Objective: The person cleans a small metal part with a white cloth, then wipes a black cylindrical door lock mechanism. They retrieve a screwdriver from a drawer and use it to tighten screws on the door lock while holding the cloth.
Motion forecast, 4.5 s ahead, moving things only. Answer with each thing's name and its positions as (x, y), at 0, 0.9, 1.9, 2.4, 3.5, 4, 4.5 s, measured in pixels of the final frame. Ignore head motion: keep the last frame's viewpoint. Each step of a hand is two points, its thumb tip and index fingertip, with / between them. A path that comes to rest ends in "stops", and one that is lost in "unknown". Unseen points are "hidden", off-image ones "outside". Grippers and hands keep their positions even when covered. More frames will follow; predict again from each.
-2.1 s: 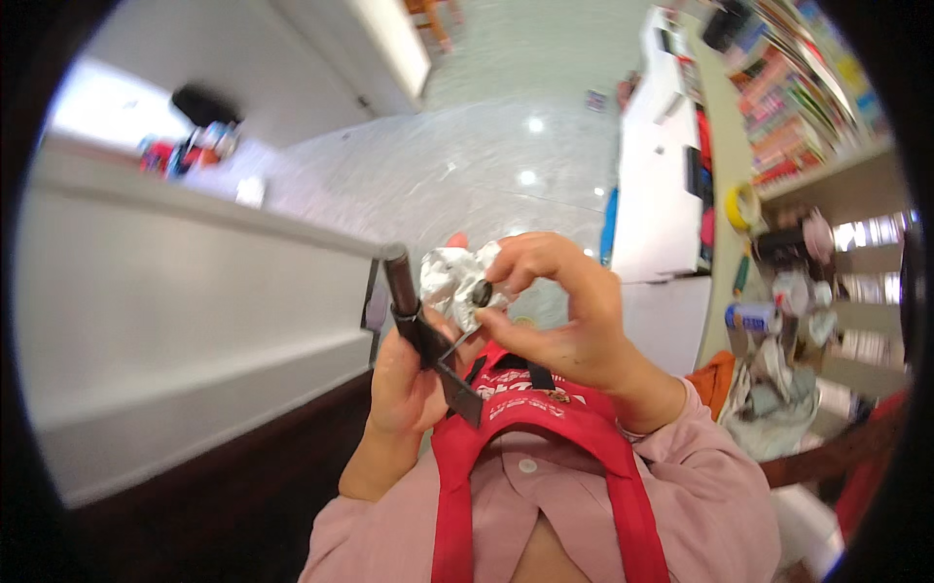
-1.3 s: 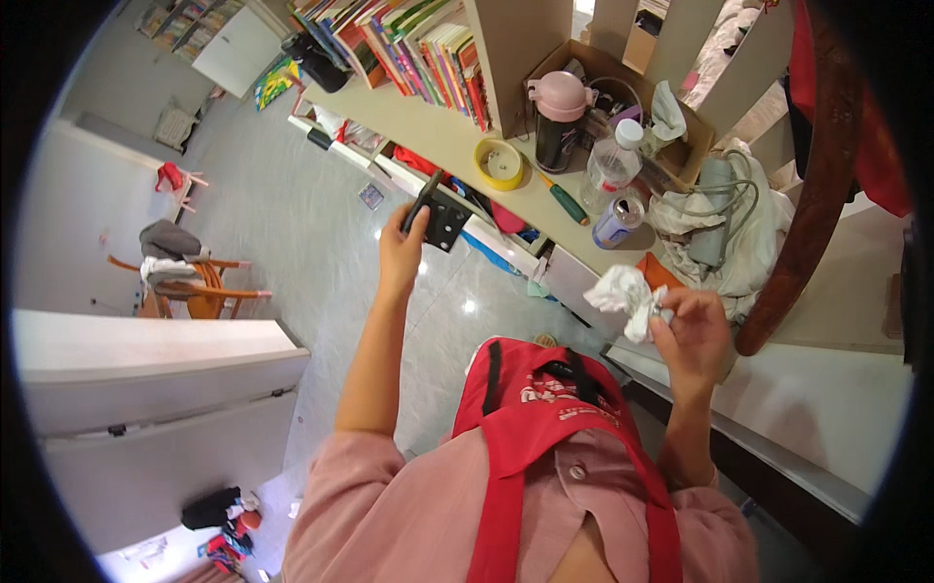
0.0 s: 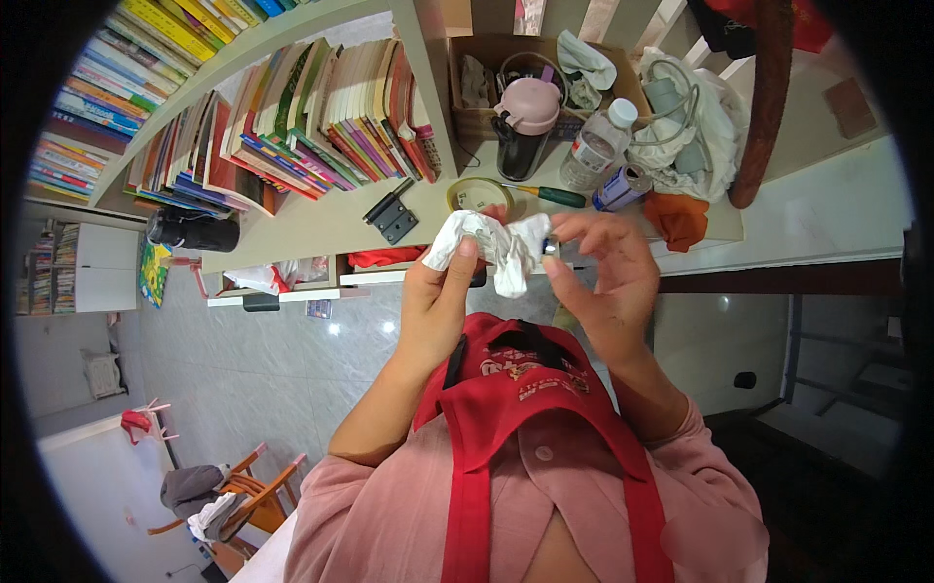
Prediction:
crumpled white cloth: (489, 245) (504, 285) (517, 346) (554, 335) (519, 408) (509, 402) (535, 394)
small metal ring: (550, 248) (481, 264) (509, 303) (526, 328) (505, 379) (509, 372) (500, 362)
left hand: (473, 243)/(495, 219) (470, 269)/(477, 241) (498, 329)/(492, 315) (515, 336)/(511, 301) (497, 398)/(499, 358) (503, 366)/(490, 350) (500, 376)/(504, 338)
right hand: (543, 273)/(579, 253) (546, 328)/(588, 244) (521, 341)/(526, 317) (571, 314)/(539, 298) (515, 415)/(542, 380) (511, 402)/(535, 377) (540, 406)/(545, 367)

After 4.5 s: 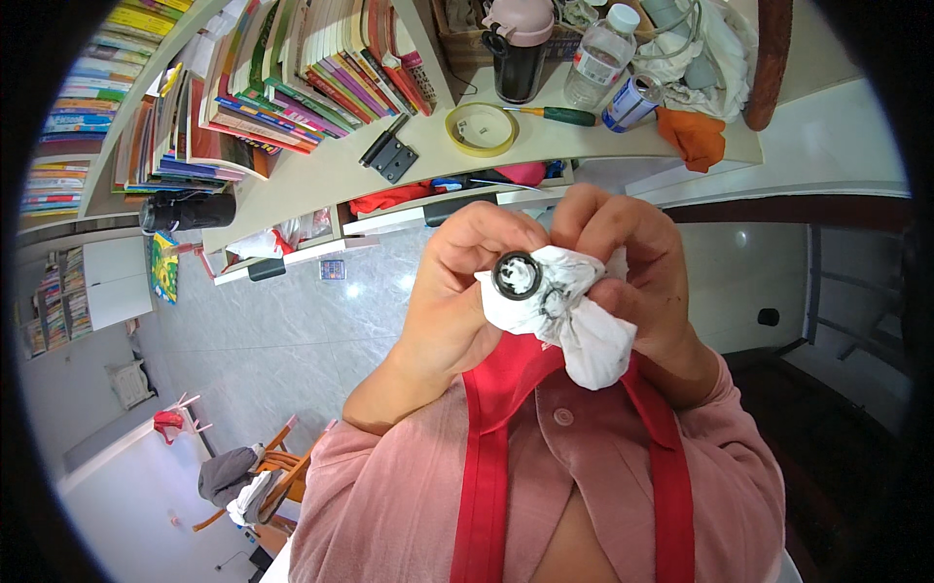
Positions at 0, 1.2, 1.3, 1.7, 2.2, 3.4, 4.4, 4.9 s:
crumpled white cloth: (563, 310) (530, 295) (539, 299) (530, 318) (523, 312) (506, 253) (503, 271) (493, 301)
small metal ring: (517, 274) (522, 265) (533, 254) (530, 245) (527, 253) (519, 224) (523, 242) hidden
left hand: (519, 291)/(519, 245) (500, 275)/(478, 258) (498, 276)/(479, 258) (478, 260)/(463, 227) (488, 259)/(473, 222) (485, 237)/(471, 201) (510, 260)/(507, 210) (492, 266)/(487, 236)
right hand: (572, 324)/(572, 275) (556, 281)/(569, 261) (561, 269)/(571, 244) (556, 260)/(548, 236) (553, 283)/(563, 251) (539, 248)/(549, 223) (529, 248)/(514, 236) (520, 286)/(522, 265)

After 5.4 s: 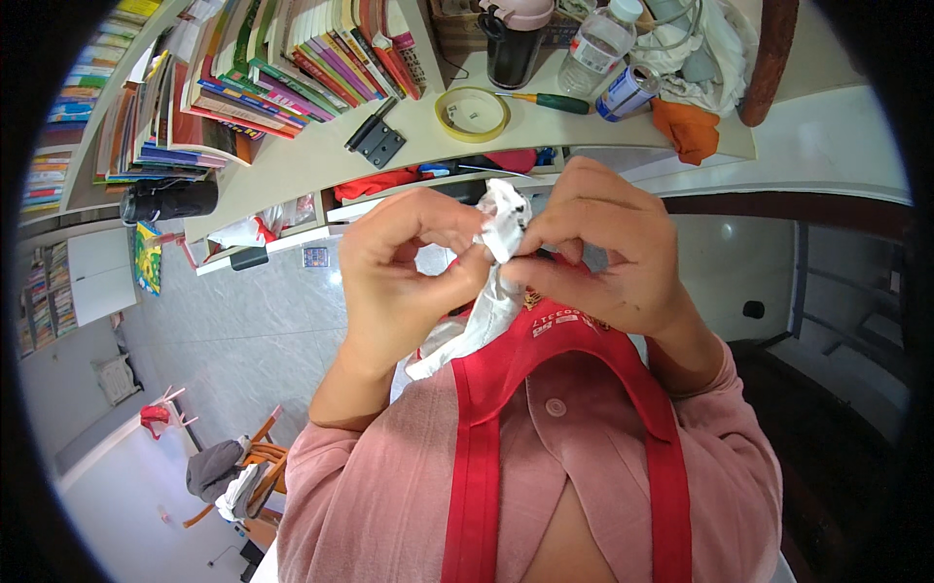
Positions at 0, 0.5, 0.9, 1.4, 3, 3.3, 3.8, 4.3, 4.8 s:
crumpled white cloth: (489, 289) (474, 295) (486, 303) (488, 296) (499, 258) (469, 275) (465, 280) (483, 274) (491, 270)
small metal ring: hidden hidden hidden hidden hidden (531, 201) (496, 210) (500, 250) (444, 283)
left hand: (483, 252)/(482, 227) (480, 252)/(478, 227) (490, 255)/(488, 234) (496, 252)/(497, 223) (486, 223)/(490, 193) (486, 221)/(499, 196) (466, 232)/(466, 193) (482, 258)/(466, 197) (467, 271)/(435, 205)
right hand: (523, 273)/(534, 250) (512, 280)/(522, 251) (511, 280)/(529, 253) (511, 279)/(529, 244) (516, 252)/(535, 218) (537, 213)/(526, 196) (518, 230)/(511, 195) (506, 287)/(519, 230) (555, 237)/(532, 217)

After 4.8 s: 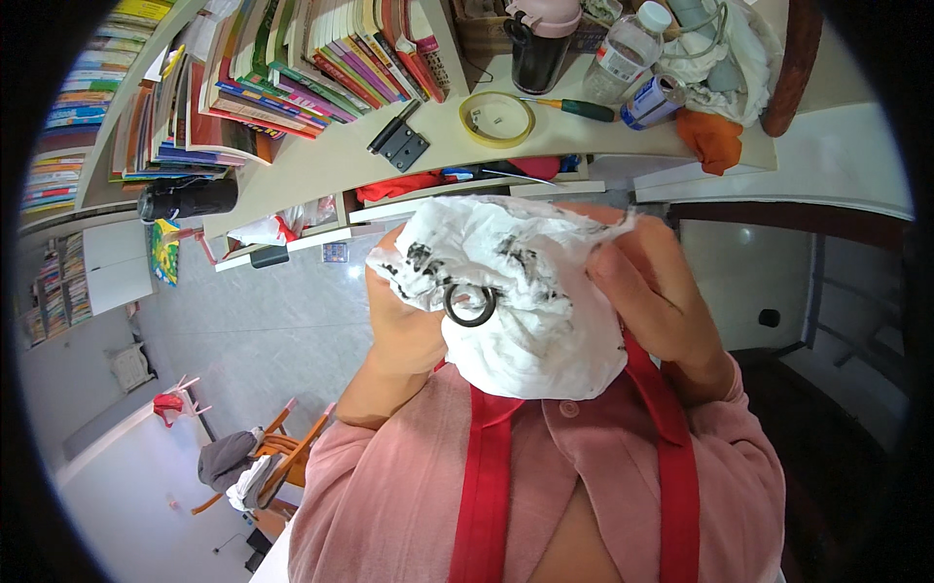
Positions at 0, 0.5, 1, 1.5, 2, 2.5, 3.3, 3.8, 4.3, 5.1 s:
crumpled white cloth: (518, 291) (526, 297) (535, 315) (533, 321) (522, 339) (511, 360) (509, 360) (503, 354) (494, 360) (500, 366)
small metal ring: (470, 302) (485, 294) (525, 272) (535, 282) (521, 304) (524, 320) (534, 311) (526, 318) stops
left hand: (493, 291)/(462, 221) (496, 282)/(466, 228) (519, 296)/(488, 249) (525, 327)/(495, 253) (498, 313)/(509, 234) (488, 325)/(527, 264) (497, 303)/(531, 272) (498, 318)/(531, 285) (494, 315)/(528, 286) (502, 312)/(540, 288)
right hand: (584, 264)/(560, 239) (603, 300)/(608, 257) (587, 282)/(605, 234) (561, 289)/(559, 258) (547, 316)/(546, 281) (541, 347)/(529, 285) (538, 355)/(529, 274) (531, 357)/(522, 279) (519, 354)/(516, 287) (533, 361)/(532, 287)

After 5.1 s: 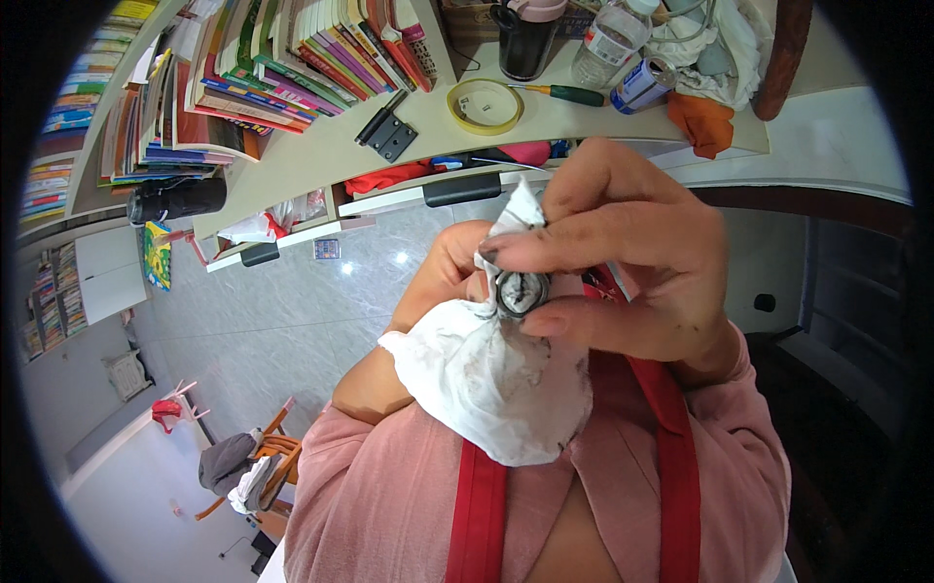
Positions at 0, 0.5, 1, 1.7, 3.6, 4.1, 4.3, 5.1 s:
crumpled white cloth: (496, 350) (495, 352) (493, 360) (494, 319) (340, 290) (418, 158) (451, 157) (529, 179)
small metal ring: (521, 290) (532, 300) (524, 304) (558, 267) (333, 155) stops
left hand: (496, 293)/(534, 269) (489, 300)/(539, 276) (487, 294)/(540, 269) (476, 274)/(538, 241) (311, 304)/(316, 290) (394, 189)/(385, 174) (445, 197)/(441, 176) (378, 129)/(366, 121)
right hand: (530, 342)/(527, 262) (529, 351)/(517, 243) (526, 365)/(524, 278) (532, 323)/(558, 233) (335, 207)/(322, 185) (450, 193)/(435, 155) (477, 182)/(462, 181) (548, 172)/(543, 162)

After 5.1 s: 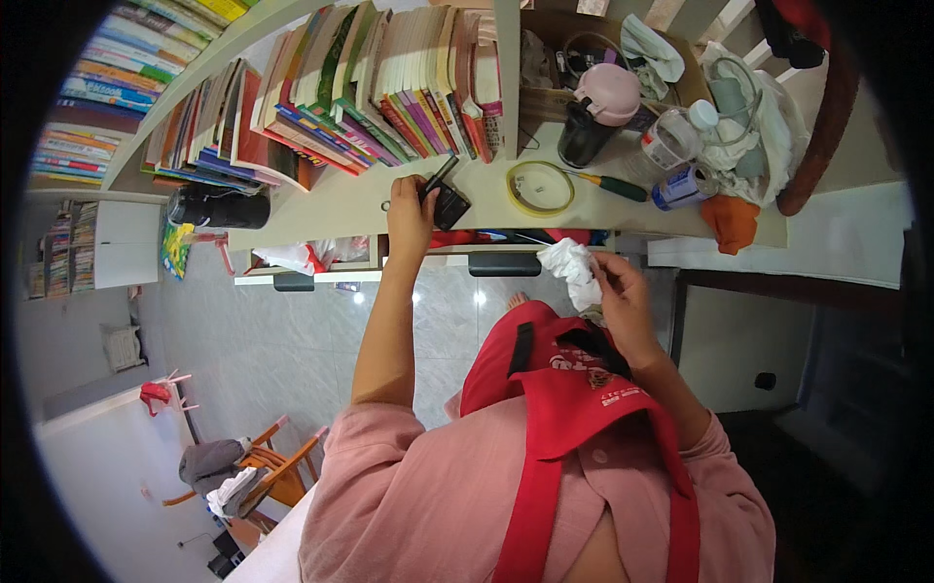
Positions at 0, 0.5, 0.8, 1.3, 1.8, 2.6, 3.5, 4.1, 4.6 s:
black hinge with metal pin: (442, 198) (386, 410) (371, 472) (321, 489) (427, 449) (428, 423) (553, 317) (548, 332) (556, 409)
crumpled white cloth: (572, 270) (481, 294) (417, 362) (448, 360) (495, 369) (625, 283) (644, 390) (649, 392) (658, 448)
left hand: (434, 190)/(424, 179) (379, 427)/(338, 359) (360, 494)/(328, 412) (293, 489)/(322, 414) (420, 457)/(368, 395) (425, 422)/(382, 357) (475, 371)/(432, 338) (480, 405)/(473, 369) (493, 487)/(505, 423)
right hand: (590, 266)/(587, 255) (501, 303)/(498, 276) (449, 386)/(429, 349) (478, 380)/(453, 332) (518, 364)/(482, 335) (601, 273)/(618, 215) (550, 375)/(599, 285) (556, 382)/(553, 362) (577, 456)/(586, 461)

